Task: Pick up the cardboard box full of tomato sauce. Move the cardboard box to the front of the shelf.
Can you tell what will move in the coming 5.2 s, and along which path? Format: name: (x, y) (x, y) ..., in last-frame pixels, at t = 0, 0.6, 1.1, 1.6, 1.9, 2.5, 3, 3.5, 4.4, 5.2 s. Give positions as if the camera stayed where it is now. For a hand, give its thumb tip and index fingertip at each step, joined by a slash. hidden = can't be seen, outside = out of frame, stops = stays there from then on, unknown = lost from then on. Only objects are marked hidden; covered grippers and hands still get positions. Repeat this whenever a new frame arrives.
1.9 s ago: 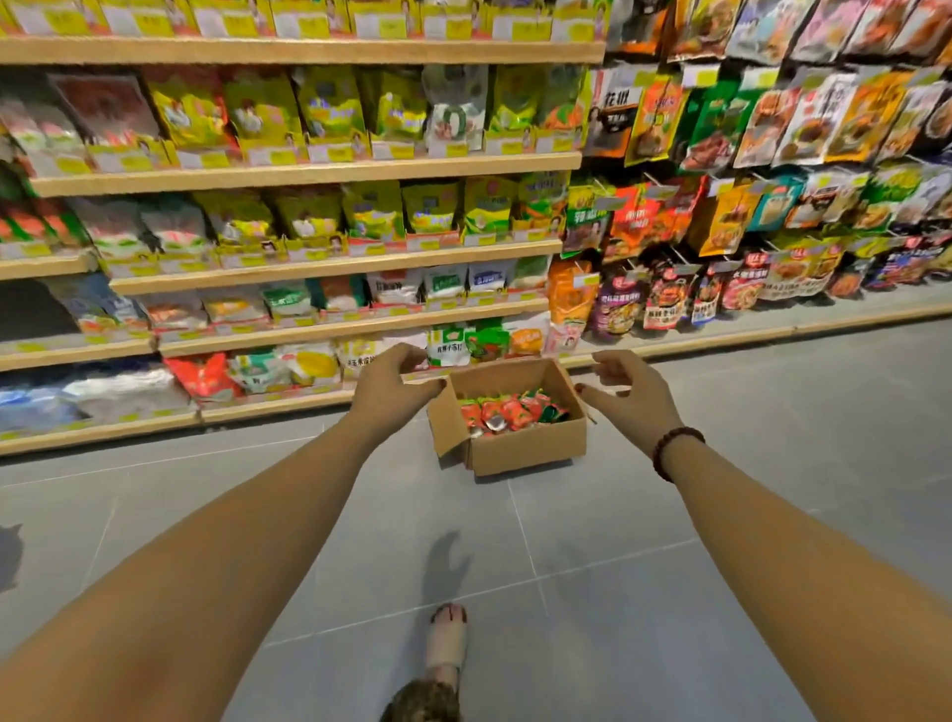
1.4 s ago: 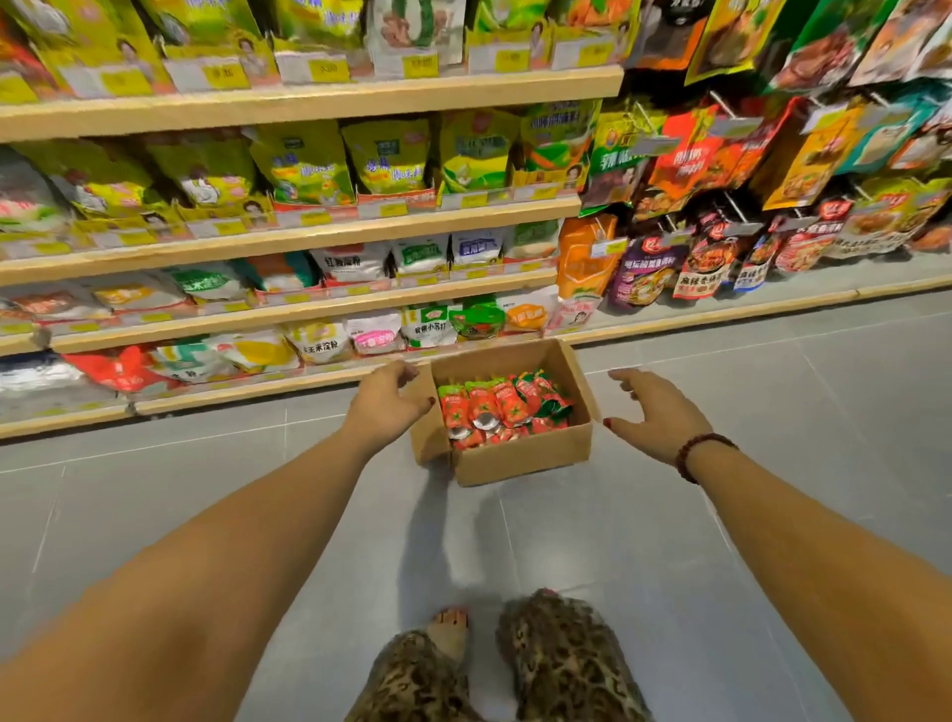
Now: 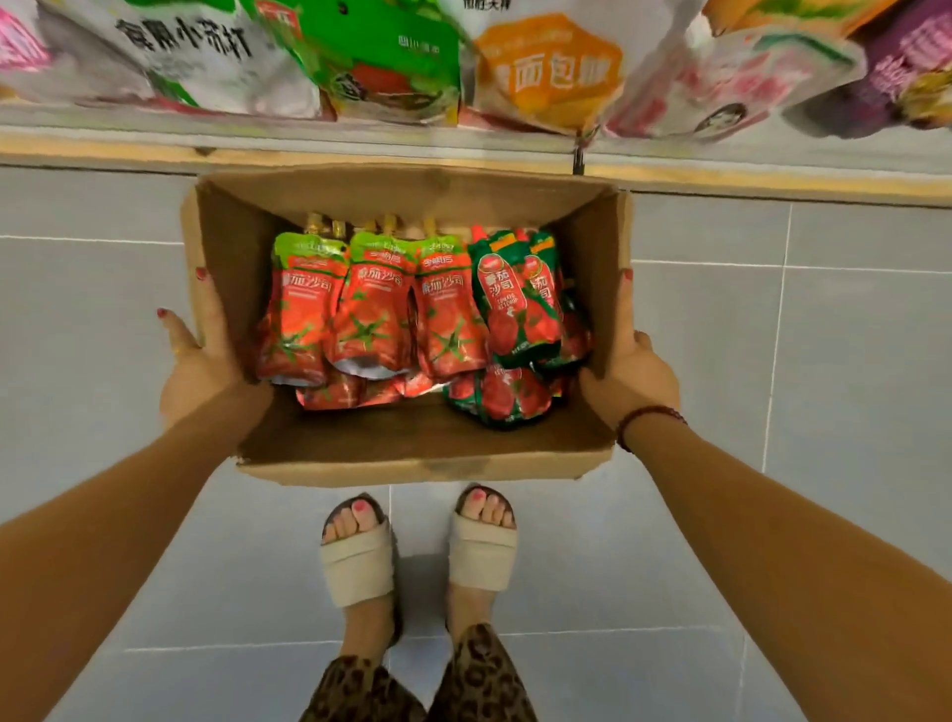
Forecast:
open cardboard box: (412, 327) (417, 321) (344, 386) hidden hidden hidden hidden hidden hidden outside
green tomato sauce pouch: (510, 302) (508, 301) (462, 346) outside hidden hidden hidden hidden hidden outside
green tomato sauce pouch: (553, 298) (546, 301) (508, 343) hidden hidden hidden hidden hidden hidden outside
green tomato sauce pouch: (513, 390) (506, 395) (463, 464) hidden hidden hidden hidden hidden hidden outside
green tomato sauce pouch: (466, 392) (459, 392) (406, 466) hidden hidden hidden hidden hidden hidden outside
left hand: (261, 378)/(206, 273) (238, 373)/(200, 262) (90, 431)/(8, 287) unknown
right hand: (585, 367)/(625, 293) (600, 355)/(624, 286) (578, 383)/(599, 276) unknown

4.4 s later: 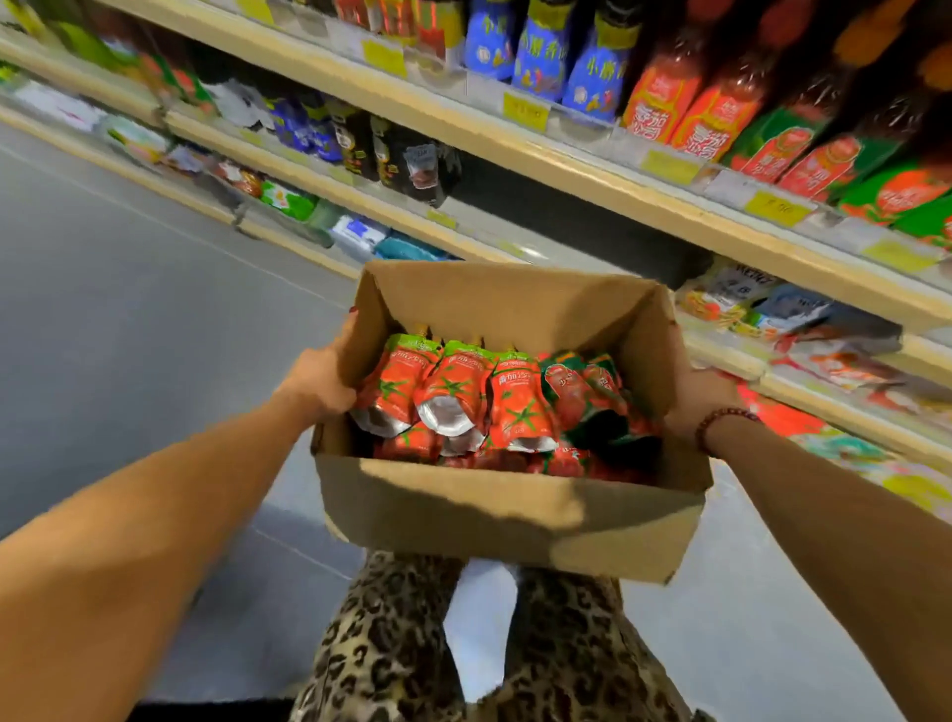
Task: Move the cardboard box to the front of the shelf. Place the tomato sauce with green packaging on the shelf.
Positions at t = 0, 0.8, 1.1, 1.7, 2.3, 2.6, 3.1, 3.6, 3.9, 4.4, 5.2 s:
open cardboard box: (510, 420) (463, 413) (474, 394) (472, 398) (467, 405) stops
green tomato sauce pouch: (574, 399) (514, 423) (522, 404) (519, 409) (516, 410) (516, 410) (521, 408) (517, 411) (515, 404) (549, 342) (658, 240)
green tomato sauce pouch: (616, 396) (537, 429) (541, 409) (539, 415) stops
green tomato sauce pouch: hidden (466, 462) (478, 441) stops
left hand: (360, 387)/(353, 305) (375, 369)/(402, 317) (385, 375)/(406, 324) (388, 382)/(404, 333) (480, 410)/(492, 379) (508, 414)/(522, 379) (514, 413)/(536, 378) (512, 398)/(530, 380) (519, 391)/(535, 380) (556, 324)/(573, 308) (569, 266)/(561, 268)
right hand: (662, 418)/(676, 340) (554, 452)/(583, 399) (554, 444)/(580, 399) (542, 458)/(569, 429) (546, 428)/(587, 393) (552, 425)/(581, 399) (557, 425)/(575, 394) (558, 423)/(576, 395) (533, 411)/(558, 386) (542, 350)/(574, 319) (651, 250)/(673, 256)

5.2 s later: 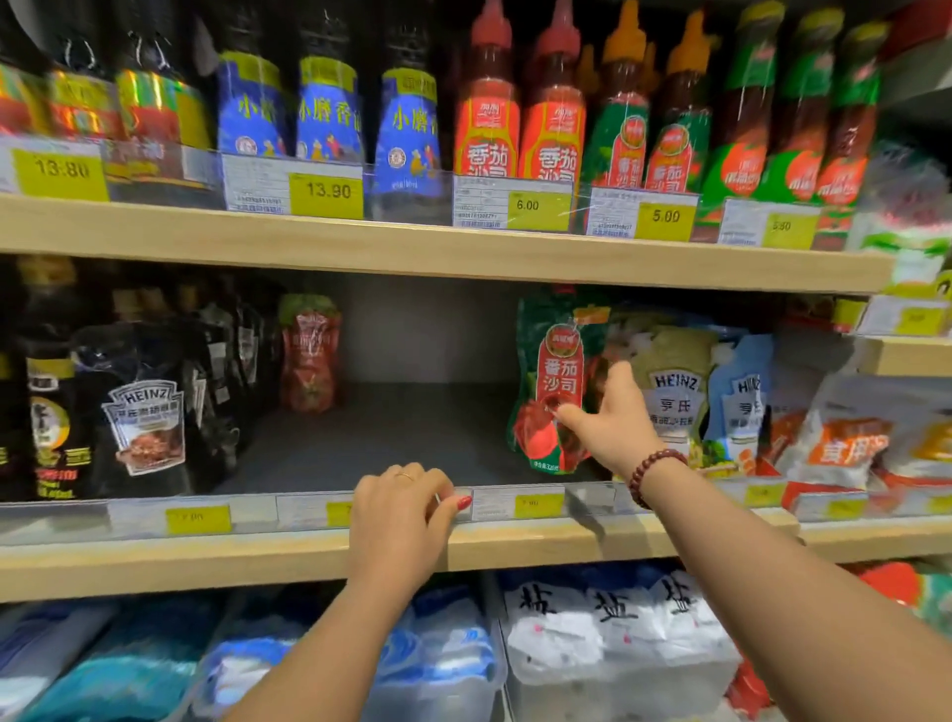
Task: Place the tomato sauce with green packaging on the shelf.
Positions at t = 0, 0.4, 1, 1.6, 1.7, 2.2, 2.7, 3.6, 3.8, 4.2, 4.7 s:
green tomato sauce pouch: (556, 381) (546, 401) (550, 392) (557, 383) (558, 382) (544, 374) stops
green tomato sauce pouch: outside outside outside outside outside outside outside outside outside outside (558, 530)
left hand: (460, 494)/(449, 504) (461, 493)/(448, 505) (462, 499)/(449, 509) (460, 497)/(445, 510) (460, 497)/(445, 510) (450, 535)/(450, 502) outside outside outside outside (553, 470)/(518, 362)
right hand: (555, 403)/(587, 383) (544, 437)/(573, 427) (556, 441)/(566, 348) (558, 435)/(572, 340) (559, 435)/(573, 343) (572, 673)/(576, 608) outside outside outside outside (545, 589)/(584, 441)

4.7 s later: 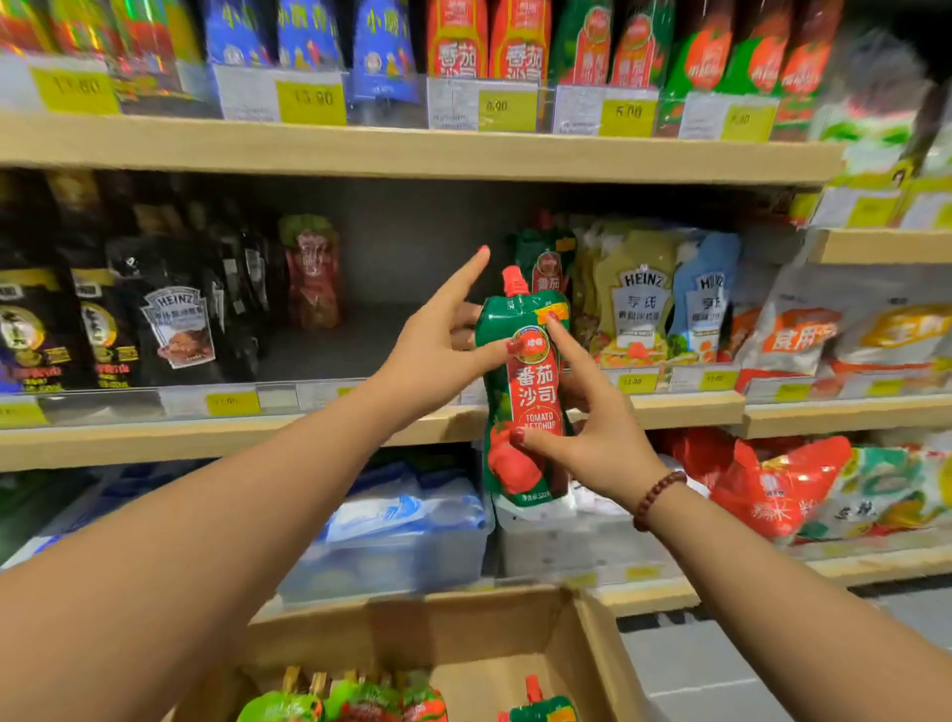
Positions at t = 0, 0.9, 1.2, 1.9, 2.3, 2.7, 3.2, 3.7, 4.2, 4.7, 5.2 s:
green tomato sauce pouch: (527, 395) (542, 301) (551, 303) (553, 303) (550, 298) (558, 297) stops
green tomato sauce pouch: outside outside outside outside outside outside outside outside outside outside (480, 481)
left hand: (518, 340)/(489, 253) (484, 370)/(480, 372) (483, 370)/(480, 372) (482, 375)/(479, 371) (485, 369)/(481, 366) (491, 421)/(499, 399) outside/(504, 673) outside outside (517, 667)/(515, 619) (497, 420)/(486, 372)
right hand: (513, 433)/(544, 316) (532, 335)/(556, 282) (532, 341)/(568, 298) (550, 353)/(570, 324) (537, 344)/(566, 308) (553, 487)/(562, 454) (576, 672)/(575, 577) (585, 684)/(576, 583) (581, 684)/(575, 581) (558, 657)/(546, 593) (482, 478)/(485, 451)

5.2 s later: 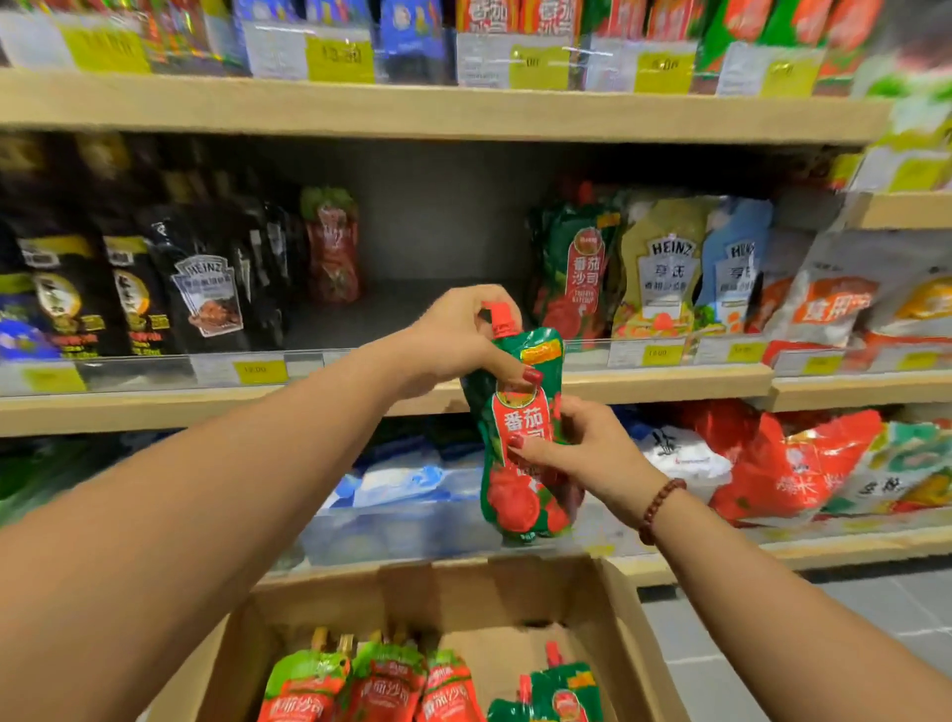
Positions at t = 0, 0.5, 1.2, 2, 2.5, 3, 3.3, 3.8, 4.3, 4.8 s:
green tomato sauce pouch: (519, 435) (540, 288) (504, 255) (508, 284) (504, 273) (503, 271) (492, 266) stops
green tomato sauce pouch: (513, 712) (513, 712) (513, 712) (513, 712) (513, 712) (513, 712) (513, 712) (513, 712) (513, 712) outside
left hand: (526, 386)/(515, 338) (461, 357)/(447, 348) (455, 350)/(444, 352) (456, 347)/(444, 349) (455, 353)/(443, 353) (456, 356)/(442, 357) (456, 349)/(447, 345) (504, 548)/(510, 521) outside/(521, 665) outside/(558, 707)
right hand: (510, 443)/(513, 417) (523, 288)/(531, 273) (492, 244)/(501, 234) (495, 327)/(503, 243) (505, 311)/(497, 218) (501, 307)/(501, 231) (501, 310)/(500, 246) (575, 547)/(575, 497) (586, 654)/(599, 549) (601, 659)/(604, 552)

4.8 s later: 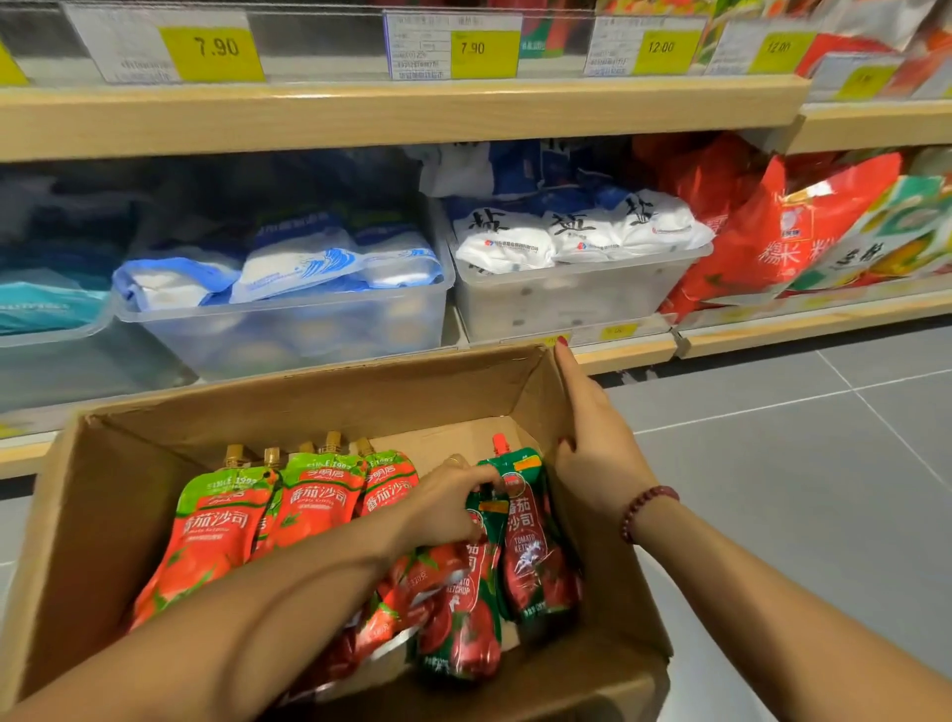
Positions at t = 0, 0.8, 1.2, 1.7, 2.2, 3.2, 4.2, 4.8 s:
green tomato sauce pouch: (469, 584) (498, 646) (527, 427) outside outside outside outside outside
left hand: (480, 528)/(505, 488) (493, 503)/(508, 484) (497, 290)/(522, 282) outside (289, 12)/(289, 24) (289, 43)/(287, 42) (283, 36)/(289, 38) (292, 36)/(291, 20)
right hand: (551, 444)/(561, 338) (538, 438)/(557, 353) (505, 405)/(500, 346) (435, 186)/(441, 133) outside outside outside outside

